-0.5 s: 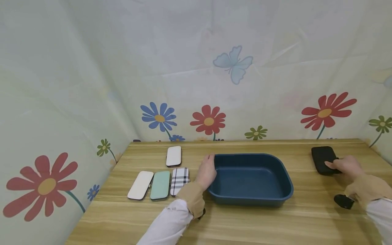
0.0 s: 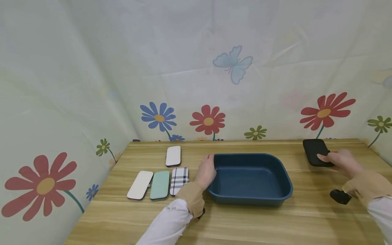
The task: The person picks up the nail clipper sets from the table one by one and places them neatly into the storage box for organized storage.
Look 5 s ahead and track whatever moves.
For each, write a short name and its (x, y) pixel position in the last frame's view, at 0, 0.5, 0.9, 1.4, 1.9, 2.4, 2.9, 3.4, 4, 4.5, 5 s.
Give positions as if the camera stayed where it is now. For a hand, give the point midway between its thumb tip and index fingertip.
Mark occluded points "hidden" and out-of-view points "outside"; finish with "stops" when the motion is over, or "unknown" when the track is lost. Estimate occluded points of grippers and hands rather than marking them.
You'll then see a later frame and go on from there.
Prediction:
black nail clipper case: hidden (304, 146) (292, 145) (270, 151) (260, 157) (254, 161) (249, 163) (245, 166) (237, 170) (233, 173) (229, 176)

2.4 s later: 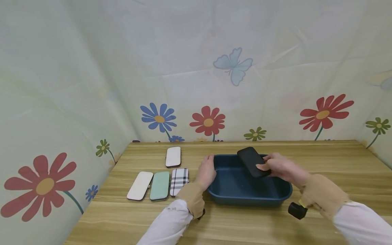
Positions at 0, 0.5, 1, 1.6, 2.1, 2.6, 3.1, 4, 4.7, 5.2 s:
black nail clipper case: (254, 162) (249, 164) (245, 167) (237, 171) (233, 174) (229, 177) (225, 179) (221, 180) stops
right hand: (261, 162) (256, 165) (251, 168) (241, 171) (235, 175) (233, 176) (230, 175) (226, 177) stops

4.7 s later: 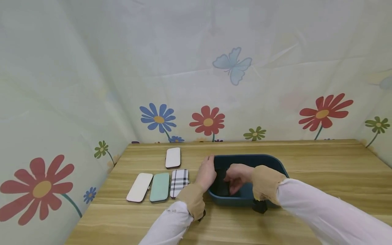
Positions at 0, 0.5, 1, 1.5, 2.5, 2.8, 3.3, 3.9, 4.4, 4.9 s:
right hand: (227, 179) (228, 179) (229, 179) (229, 177) (232, 169) (234, 168) (239, 167) (243, 163) (249, 159) (257, 154)

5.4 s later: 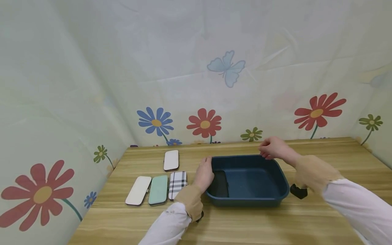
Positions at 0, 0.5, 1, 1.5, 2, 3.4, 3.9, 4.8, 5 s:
left hand: (213, 162) (213, 162) (213, 162) (214, 162) (213, 162) (198, 158) (186, 164) (166, 169) (158, 172)
right hand: (259, 149) (264, 148) (266, 153) (265, 158) (267, 159) stops

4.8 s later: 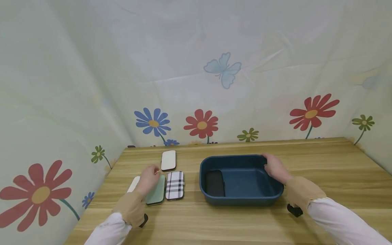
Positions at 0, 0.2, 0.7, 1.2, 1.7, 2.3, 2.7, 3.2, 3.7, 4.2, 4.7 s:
left hand: (163, 169) (155, 172) (148, 175) (144, 180) (144, 183) (145, 187) (145, 186) (144, 187) (143, 185) (143, 184) (138, 185)

